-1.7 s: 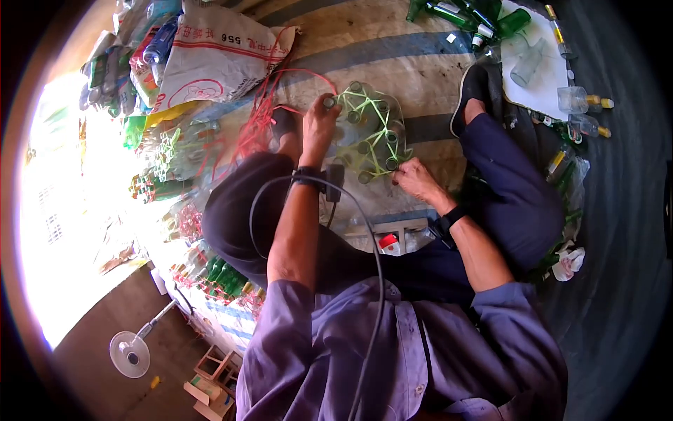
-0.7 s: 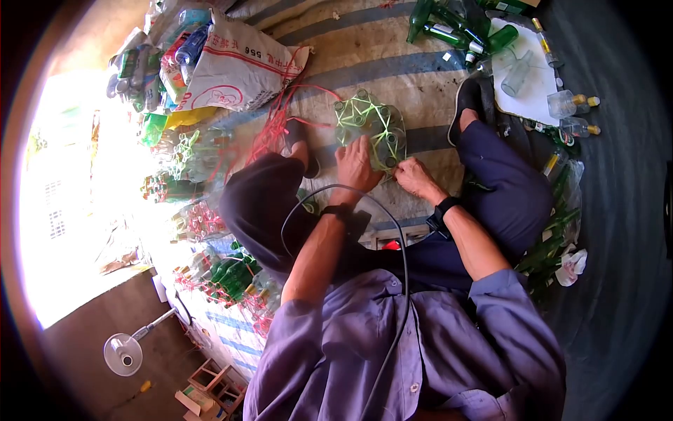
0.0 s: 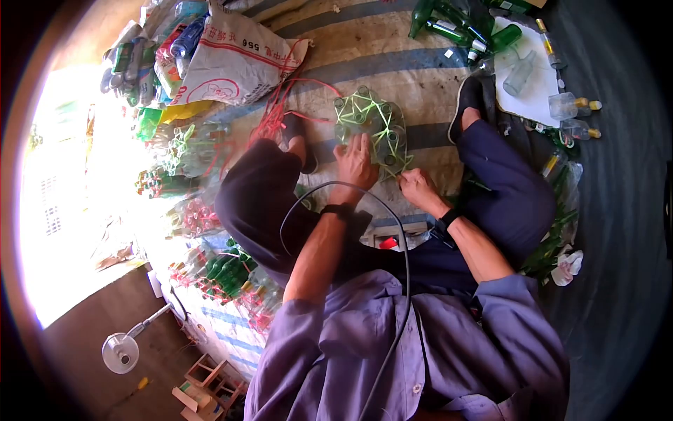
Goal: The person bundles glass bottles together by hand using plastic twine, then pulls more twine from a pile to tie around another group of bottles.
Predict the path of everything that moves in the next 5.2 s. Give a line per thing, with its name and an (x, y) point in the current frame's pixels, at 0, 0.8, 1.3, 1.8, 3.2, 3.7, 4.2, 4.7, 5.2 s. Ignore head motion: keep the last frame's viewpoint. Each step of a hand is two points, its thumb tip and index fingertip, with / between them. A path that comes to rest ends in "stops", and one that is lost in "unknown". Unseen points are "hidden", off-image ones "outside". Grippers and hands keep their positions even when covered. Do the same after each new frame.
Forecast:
left hand: (377, 163)/(367, 131) (376, 162)/(366, 133) (387, 158)/(386, 139) (388, 148)/(385, 150) stops
right hand: (398, 182)/(401, 185) (389, 148)/(391, 151) (398, 139)/(404, 143) (396, 137)/(401, 139) (404, 142)/(403, 140) (401, 143)/(402, 144) (400, 147)/(397, 148) (394, 149)/(399, 153) (396, 142)/(396, 151)

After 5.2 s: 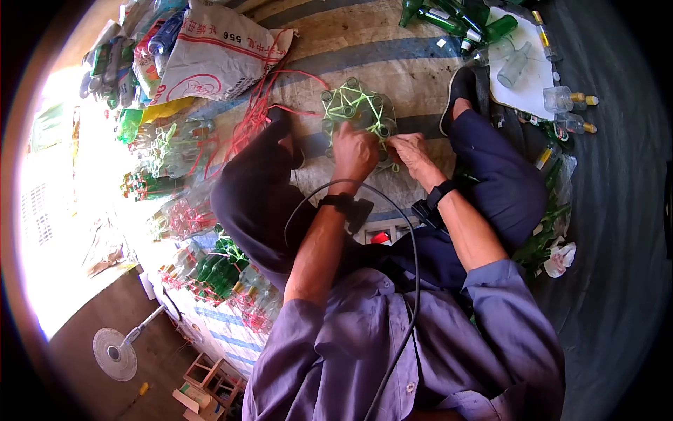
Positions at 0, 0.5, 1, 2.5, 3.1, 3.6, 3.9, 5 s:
left hand: (376, 140)/(374, 141) (376, 141)/(374, 141) (377, 141)/(374, 140) (376, 138)/(376, 137) (377, 138)/(376, 136) (376, 138)/(376, 136) (377, 138)/(376, 138) (373, 136)/(366, 123)

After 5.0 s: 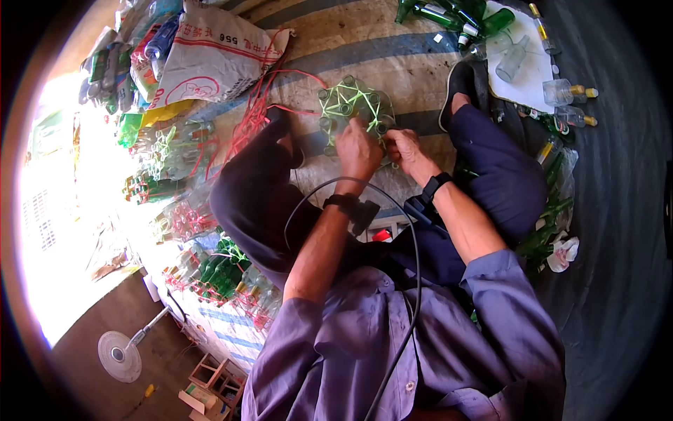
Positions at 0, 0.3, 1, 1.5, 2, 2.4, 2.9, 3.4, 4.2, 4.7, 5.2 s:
left hand: (370, 133)/(363, 121) (367, 135)/(363, 124) (370, 135)/(364, 126) (373, 134)/(365, 123) (374, 134)/(366, 124) (371, 134)/(370, 127) stops
right hand: (384, 132)/(395, 136) (384, 133)/(388, 135) (378, 136)/(389, 145) (383, 135)/(390, 145) (383, 136)/(392, 145) (383, 141)/(392, 149) (386, 143)/(394, 147) (386, 142)/(396, 142) (391, 156)/(396, 158) (394, 163)/(398, 162) (402, 163)/(404, 159)

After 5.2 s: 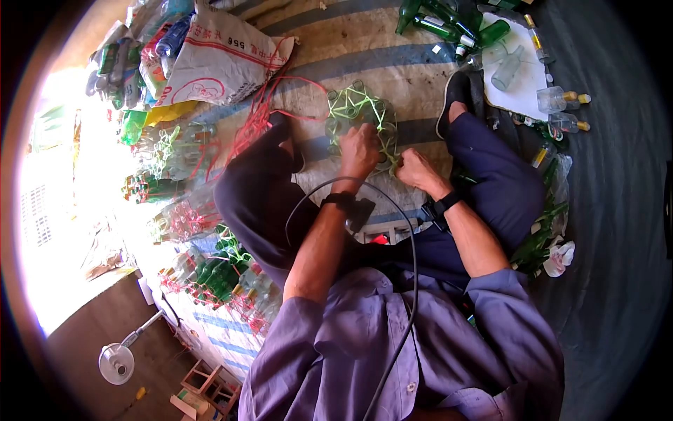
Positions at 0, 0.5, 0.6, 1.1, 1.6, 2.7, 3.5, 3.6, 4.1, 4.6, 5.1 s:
light green plastic twine: (381, 131) (379, 130) (380, 130) (380, 131) (378, 132) (375, 145) (372, 146) (373, 145) (368, 137) stops
left hand: (373, 137)/(375, 132) (384, 153)/(377, 132) (385, 154)/(377, 132) (386, 156)/(378, 133) (384, 154)/(376, 130) (261, 158)/(255, 140) (258, 157)/(256, 146) (259, 156)/(257, 145) (262, 153)/(259, 142) (273, 147)/(268, 138) (273, 150)/(270, 143)
right hand: (402, 165)/(403, 163) (394, 151)/(397, 152) (391, 151)/(396, 150) (390, 150)/(394, 155) (391, 167)/(391, 171) (408, 182)/(416, 177) (415, 170)/(424, 171) (415, 171)/(425, 172) (423, 153)/(433, 152) (406, 147)/(419, 145) (399, 144)/(413, 141)

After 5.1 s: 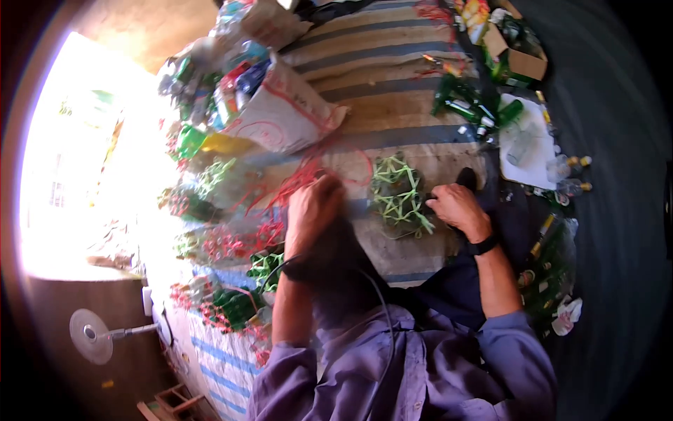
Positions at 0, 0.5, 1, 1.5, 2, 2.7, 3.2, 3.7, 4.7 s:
bunch of red plastic twine: (302, 177) (302, 177) (302, 177) (302, 177) (302, 177) (302, 177) (302, 177) (302, 177) (297, 195)
left hand: (342, 187)/(338, 182) (345, 187)/(341, 180) (356, 184)/(352, 177) (357, 182)/(350, 175) (360, 177)/(353, 173) (365, 172)/(359, 167) (345, 168)/(341, 164) (319, 233)/(321, 232) (315, 229)/(315, 227)
right hand: (430, 200)/(440, 199) (430, 201)/(439, 200) (432, 203)/(438, 204) (435, 205)/(437, 205) (419, 199)/(422, 201) (411, 198)/(415, 196) (436, 193)/(444, 193) (424, 190)/(434, 189) (395, 188)/(399, 180)

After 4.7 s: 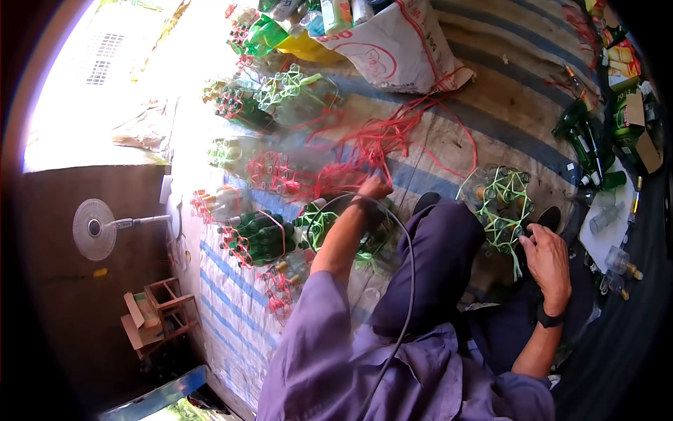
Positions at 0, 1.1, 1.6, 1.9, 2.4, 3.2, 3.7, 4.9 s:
bunch of red plastic twine: (379, 142) (376, 143) (422, 87) (462, 69) (443, 124) (445, 126) (484, 96) (466, 136)
left hand: (386, 190)/(387, 187) (335, 154)/(333, 155) (412, 47)/(422, 42) outside (386, 171)/(383, 170) (395, 158)/(388, 155) (491, 104)/(491, 102) (381, 294)/(380, 293)
right hand: (525, 237)/(531, 229) (526, 240)/(532, 229) (526, 241)/(532, 231) (525, 239)/(531, 230) (528, 243)/(535, 231) (534, 250)/(541, 233) (535, 251)/(541, 237) (529, 249)/(536, 241)

